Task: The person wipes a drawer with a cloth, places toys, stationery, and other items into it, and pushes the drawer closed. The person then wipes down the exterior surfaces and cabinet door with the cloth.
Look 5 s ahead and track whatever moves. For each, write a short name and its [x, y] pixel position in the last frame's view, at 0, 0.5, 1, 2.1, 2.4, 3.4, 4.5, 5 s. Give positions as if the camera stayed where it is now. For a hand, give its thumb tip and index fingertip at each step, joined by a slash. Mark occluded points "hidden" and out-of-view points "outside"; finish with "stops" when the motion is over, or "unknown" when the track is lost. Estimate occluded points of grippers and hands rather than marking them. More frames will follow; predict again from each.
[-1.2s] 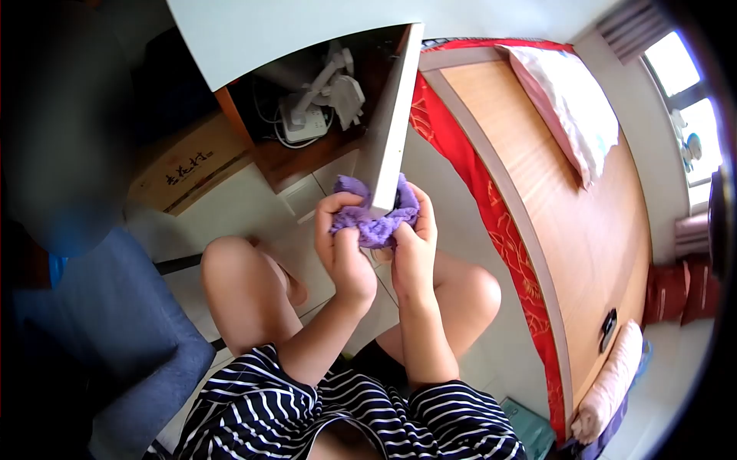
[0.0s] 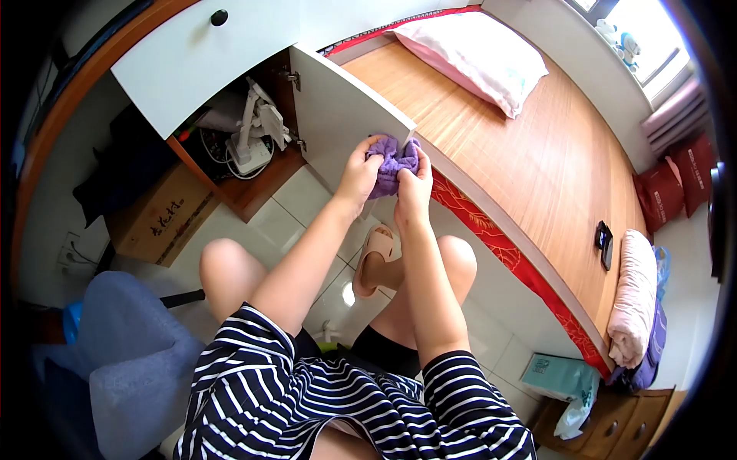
purple cloth: [390, 164] [369, 133] [308, 43] [323, 53] [308, 45] [322, 56] [375, 94] [293, 58]
white cabinet door: [340, 115] [351, 81] stops
left hand: [380, 155]/[386, 139] [347, 110]/[353, 99] [300, 59]/[302, 41] [315, 64]/[320, 44] [297, 61]/[302, 40] [310, 66]/[316, 45] [353, 85]/[366, 71] [286, 73]/[287, 66]
right hand: [400, 173]/[408, 147] [384, 148]/[392, 114] [313, 57]/[312, 44] [330, 68]/[329, 52] [311, 60]/[312, 46] [329, 68]/[327, 50] [400, 94]/[392, 75] [301, 53]/[304, 45]

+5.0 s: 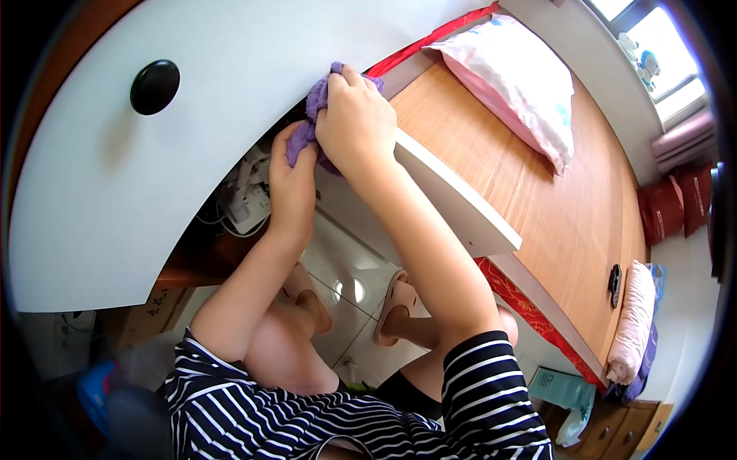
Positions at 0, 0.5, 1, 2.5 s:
purple cloth: [320, 115] [321, 152] [336, 161] [419, 188]
left hand: [311, 145]/[308, 126] [308, 170]/[309, 152] [297, 122]/[302, 109] [437, 218]/[443, 182]
right hand: [335, 106]/[338, 90] [324, 184]/[316, 170] [376, 169]/[359, 155] [441, 247]/[434, 237]

